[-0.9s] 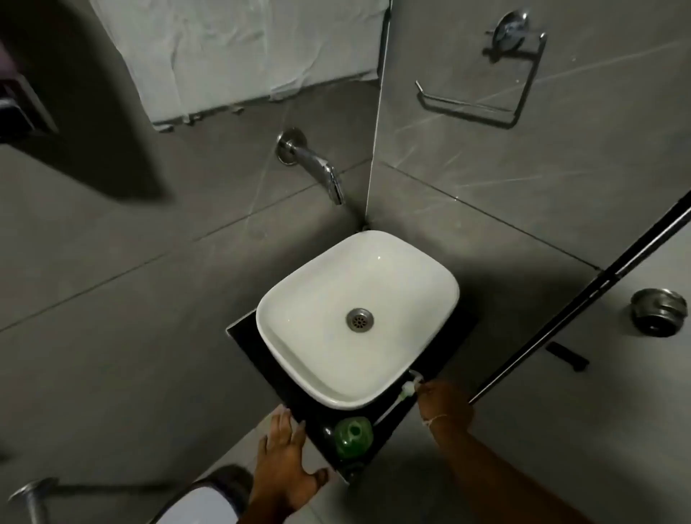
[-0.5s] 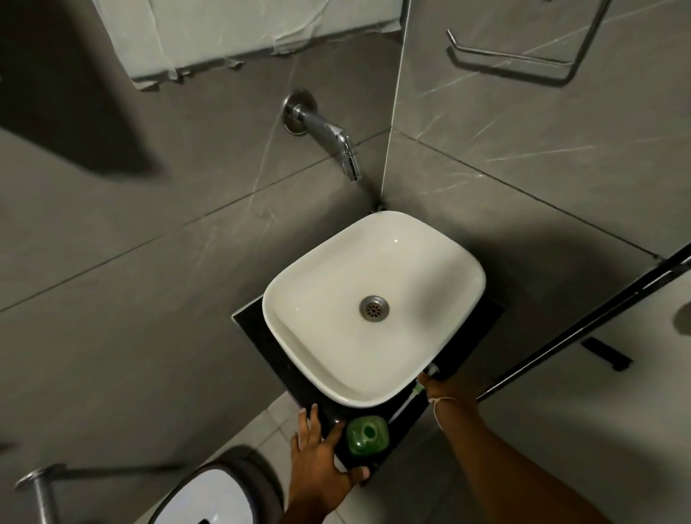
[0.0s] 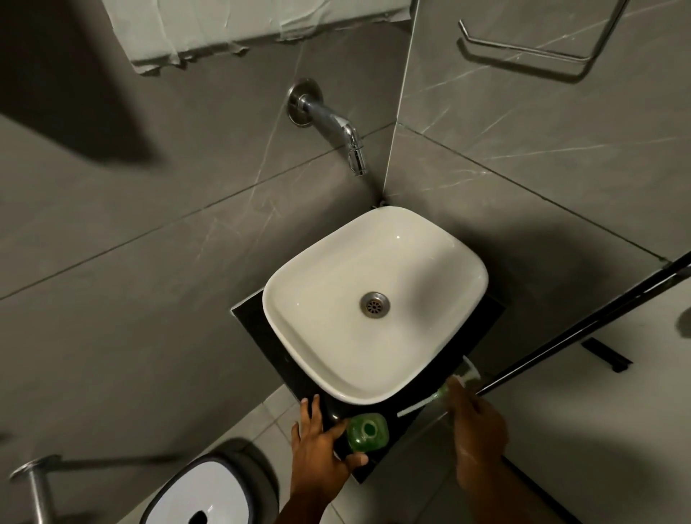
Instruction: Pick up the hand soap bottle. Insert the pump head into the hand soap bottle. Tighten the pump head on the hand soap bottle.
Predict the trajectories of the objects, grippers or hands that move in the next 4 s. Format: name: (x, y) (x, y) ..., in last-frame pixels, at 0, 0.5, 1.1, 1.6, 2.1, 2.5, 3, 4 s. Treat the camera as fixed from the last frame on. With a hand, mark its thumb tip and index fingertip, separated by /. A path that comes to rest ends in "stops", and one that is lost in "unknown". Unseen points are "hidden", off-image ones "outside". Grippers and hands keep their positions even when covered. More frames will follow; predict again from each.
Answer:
white soap pump head with tube: (449, 388) (403, 411) (366, 426) stops
right hand: (453, 377)/(446, 405) (397, 421)/(409, 417) (359, 439)/(368, 418) (357, 443)/(368, 422) (357, 444)/(373, 432) (354, 444)/(372, 434) (361, 446)/(365, 422) (354, 442)/(374, 432)

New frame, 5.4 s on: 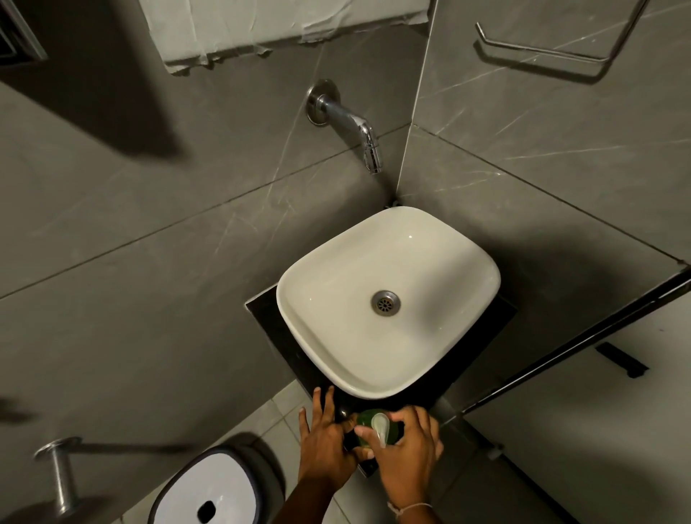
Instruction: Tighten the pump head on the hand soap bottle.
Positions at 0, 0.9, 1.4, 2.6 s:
right hand: (353, 434)/(382, 423) (360, 438)/(381, 412) (360, 437)/(378, 419) (374, 448)/(379, 406)

